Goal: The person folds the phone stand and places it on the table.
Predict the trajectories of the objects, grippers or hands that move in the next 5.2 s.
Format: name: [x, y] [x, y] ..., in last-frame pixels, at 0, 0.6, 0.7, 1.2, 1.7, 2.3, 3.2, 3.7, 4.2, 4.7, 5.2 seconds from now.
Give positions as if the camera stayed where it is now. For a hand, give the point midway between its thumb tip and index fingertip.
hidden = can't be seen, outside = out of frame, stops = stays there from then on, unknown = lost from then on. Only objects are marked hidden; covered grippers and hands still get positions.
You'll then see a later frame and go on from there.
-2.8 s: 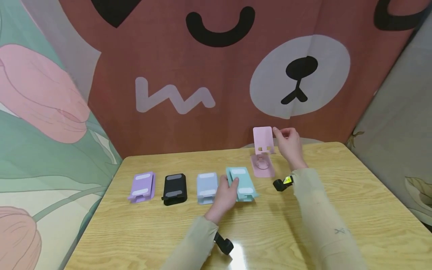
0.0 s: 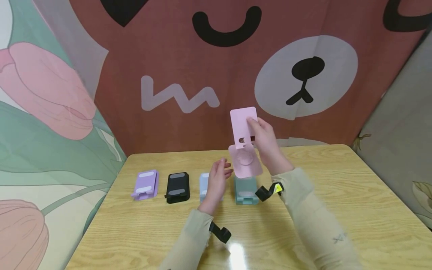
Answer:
pink phone stand: [245, 142] [232, 152] [231, 152] [228, 154] [220, 153] [218, 154] [215, 156] [215, 159] [217, 160] stops
left hand: [226, 159] [225, 158] [223, 158] [222, 159] [215, 156] [212, 153] [209, 149] [212, 151] [211, 149] [215, 150] [218, 151]
right hand: [249, 118] [236, 130] [235, 130] [229, 131] [222, 133] [221, 141] [219, 146] [222, 149] [223, 149] [222, 153] [224, 154]

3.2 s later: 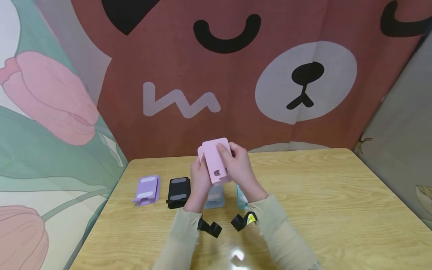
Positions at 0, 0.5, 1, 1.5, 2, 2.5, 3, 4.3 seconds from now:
pink phone stand: [216, 160] [216, 163] [218, 164] [218, 166] [221, 166] [222, 167] [223, 167] [278, 188]
left hand: [210, 153] [213, 155] [212, 153] [216, 154] [220, 155] [220, 155] [222, 156] [216, 158]
right hand: [220, 150] [223, 153] [224, 153] [223, 157] [225, 158] [228, 158] [228, 158] [285, 176]

